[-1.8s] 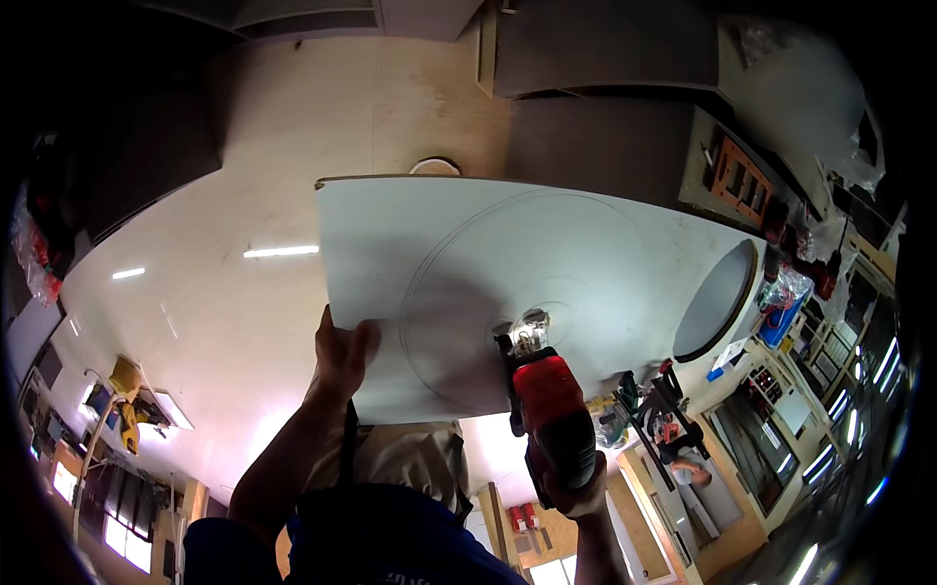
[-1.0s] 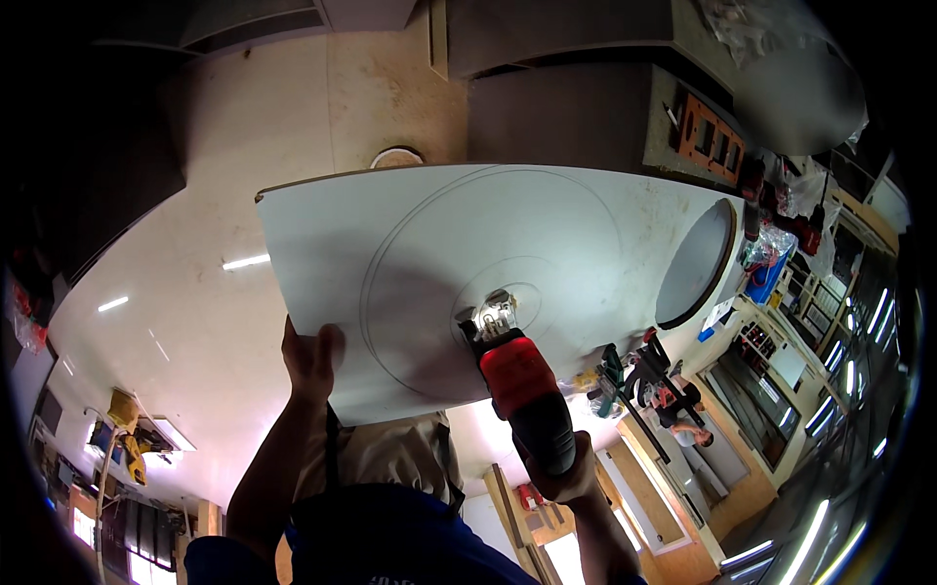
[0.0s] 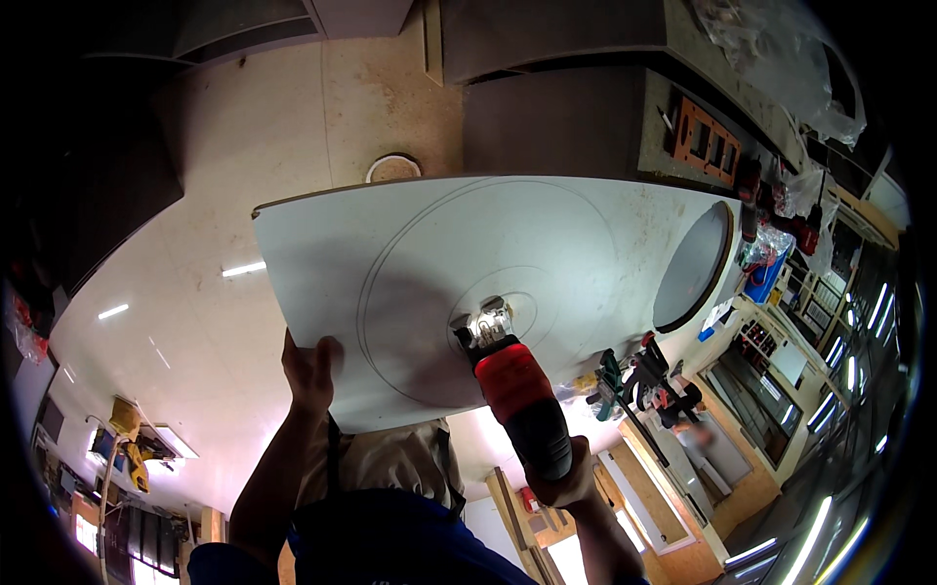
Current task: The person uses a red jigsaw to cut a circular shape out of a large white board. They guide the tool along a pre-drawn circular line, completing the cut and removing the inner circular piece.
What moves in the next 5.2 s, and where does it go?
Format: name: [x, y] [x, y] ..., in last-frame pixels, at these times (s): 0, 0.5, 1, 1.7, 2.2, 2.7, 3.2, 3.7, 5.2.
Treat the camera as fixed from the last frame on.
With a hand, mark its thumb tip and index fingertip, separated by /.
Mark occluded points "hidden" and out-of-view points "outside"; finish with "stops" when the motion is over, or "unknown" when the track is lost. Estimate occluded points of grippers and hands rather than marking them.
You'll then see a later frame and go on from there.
left hand: [324, 341]/[312, 315] [328, 341]/[319, 319] [328, 338]/[320, 321] [329, 321]/[318, 300] [307, 238]/[273, 186] [354, 238]/[332, 211] [371, 222]/[338, 207] [356, 241]/[328, 212] [356, 232]/[335, 211]
right hand: [534, 463]/[539, 446] [527, 461]/[539, 446] [529, 456]/[564, 395] [525, 448]/[558, 396] [522, 448]/[553, 391] [518, 461]/[539, 408] [519, 452]/[542, 395] [517, 452]/[547, 401] [502, 456]/[537, 400]

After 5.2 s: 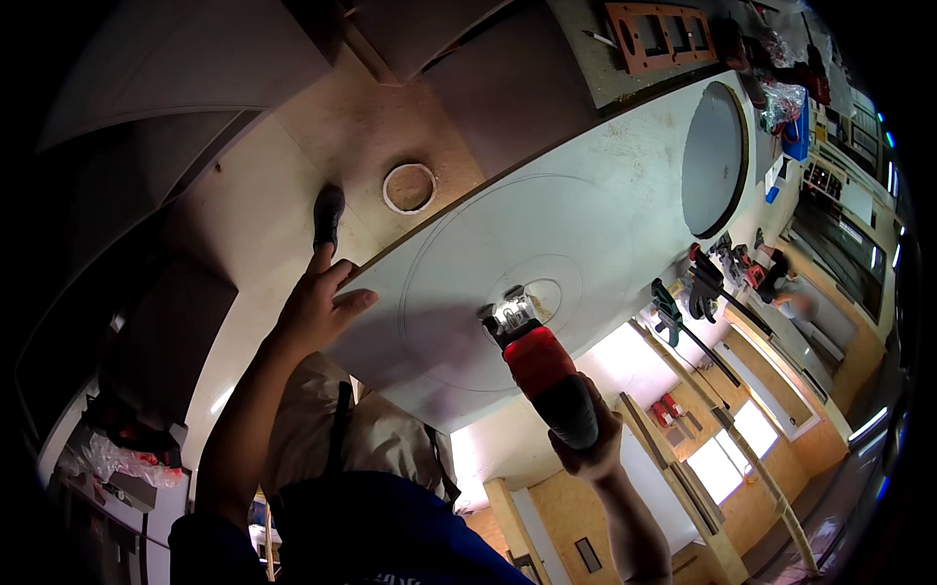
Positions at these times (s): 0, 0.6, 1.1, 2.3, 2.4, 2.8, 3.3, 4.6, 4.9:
red and black jigsaw: [543, 367] [542, 366] [538, 366] [516, 370] [516, 374] [507, 371] [505, 365] [505, 372] [500, 375]
left hand: [374, 297]/[352, 283] [372, 296]/[354, 282] [368, 292]/[352, 268] [350, 304]/[330, 296] [349, 304]/[330, 295] [350, 302]/[341, 282] [352, 299]/[342, 274] [460, 212]/[443, 201] [462, 212]/[443, 201]
right hand: [560, 430]/[579, 372] [555, 427]/[574, 371] [550, 428]/[572, 374] [511, 440]/[545, 399] [506, 441]/[541, 401] [497, 443]/[535, 400] [494, 444]/[533, 398] [497, 455]/[536, 401] [491, 459]/[532, 403]

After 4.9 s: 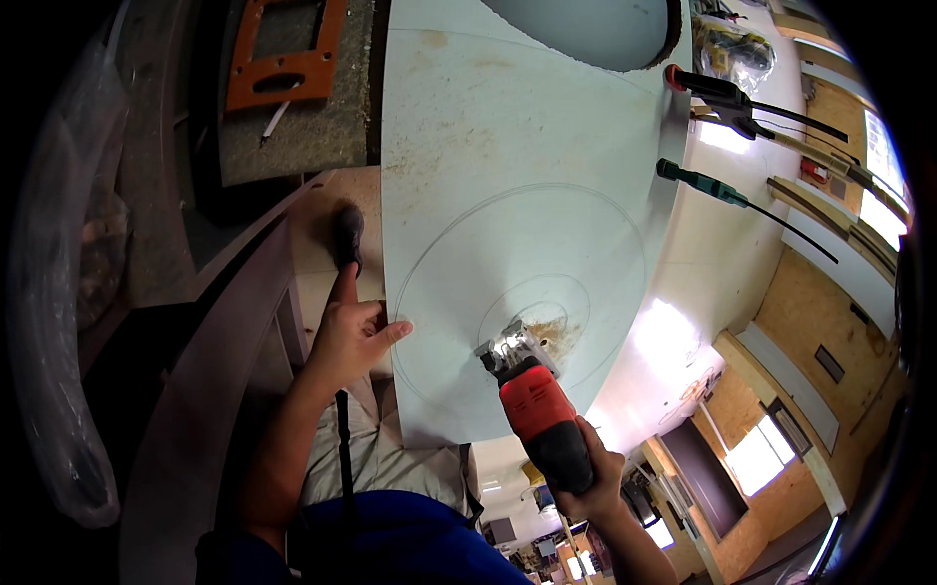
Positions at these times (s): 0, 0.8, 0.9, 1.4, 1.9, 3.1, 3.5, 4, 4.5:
right hand: [559, 478]/[578, 415] [547, 475]/[574, 418] [547, 474]/[574, 418] [546, 475]/[572, 422] [542, 475]/[570, 423] [536, 478]/[567, 428] [533, 482]/[566, 431] stops

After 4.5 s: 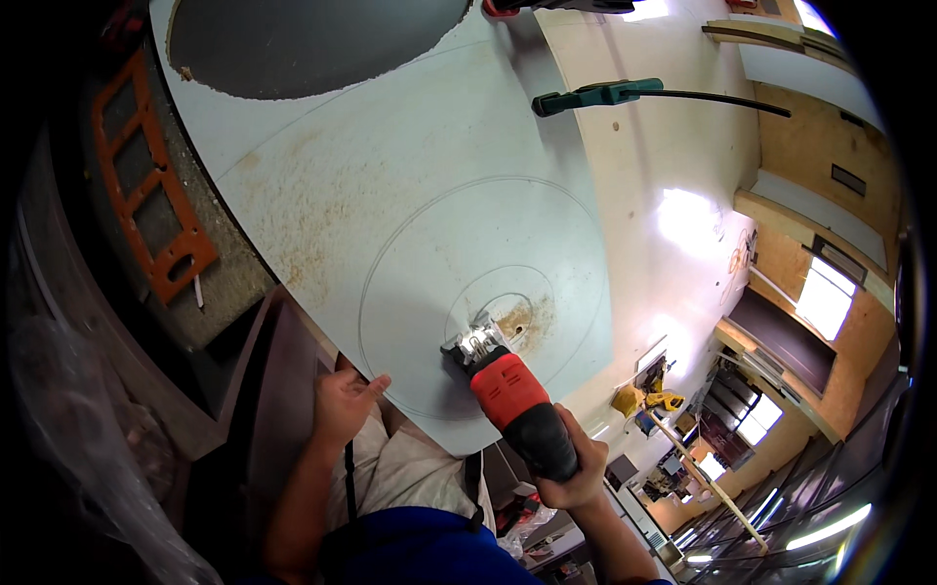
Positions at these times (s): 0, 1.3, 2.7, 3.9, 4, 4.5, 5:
red and black jigsaw: [512, 395] [502, 405] [498, 403] stops
left hand: [387, 378]/[383, 372] [323, 312]/[310, 292] [319, 313]/[308, 293] [313, 318]/[305, 301] [313, 317]/[305, 301] [309, 321]/[301, 313] [308, 322]/[297, 316]
right hand: [542, 460]/[556, 403] [528, 477]/[549, 415] [512, 471]/[547, 416] [503, 473]/[541, 420] stops

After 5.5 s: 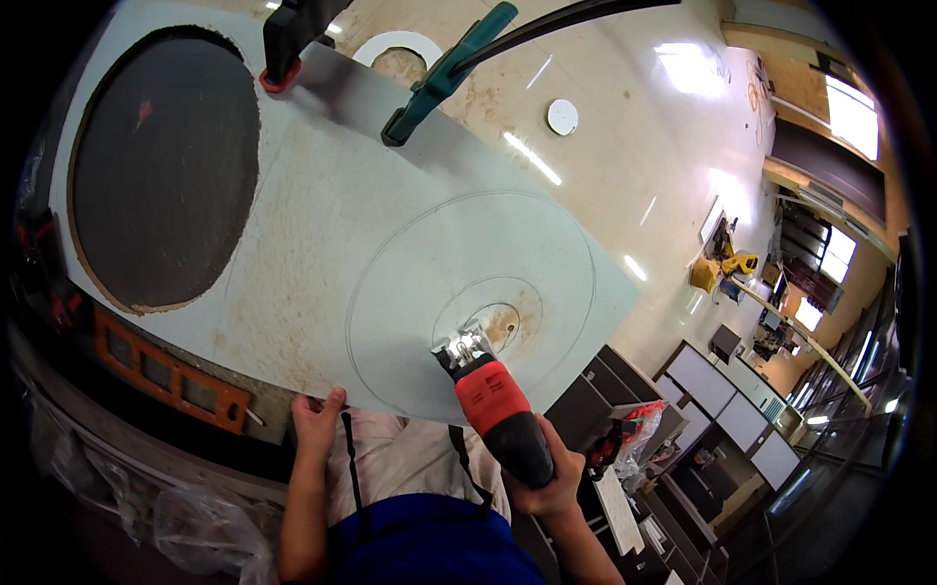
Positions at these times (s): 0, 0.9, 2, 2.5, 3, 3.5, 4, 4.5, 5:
red and black jigsaw: [493, 402] [488, 404] [486, 401] [481, 400] [464, 420] [459, 418] [454, 426] stops
left hand: [339, 389]/[332, 388] [334, 391]/[329, 389] [359, 427]/[351, 419] [494, 505]/[479, 458] [486, 463]/[459, 450] [492, 467]/[481, 456] [500, 478]/[478, 472] [490, 482]/[478, 482] [498, 477]/[483, 473]
right hand: [510, 463]/[536, 415] [501, 466]/[529, 422] [484, 460]/[519, 417] [470, 471]/[498, 399] [612, 325]/[626, 303] [613, 275]/[611, 265] [624, 276]/[620, 268] stops

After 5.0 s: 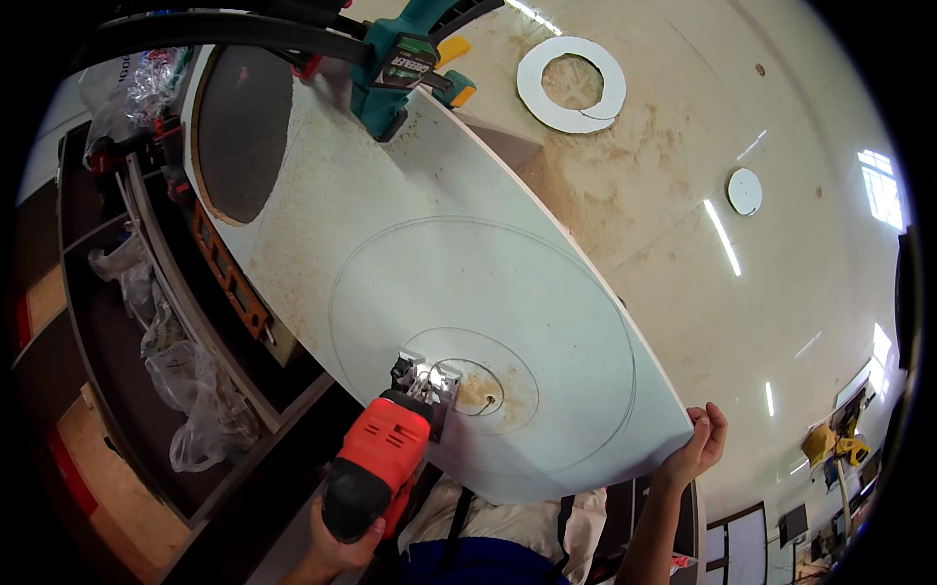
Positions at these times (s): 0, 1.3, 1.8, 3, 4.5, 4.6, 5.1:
red and black jigsaw: [385, 448] [375, 443] [375, 441] [369, 438] stops
left hand: [377, 516]/[374, 502] [364, 524]/[344, 489] [370, 514]/[362, 493] [356, 518]/[332, 482] [354, 507]/[358, 496] [352, 507]/[358, 496] [344, 509]/[351, 494]

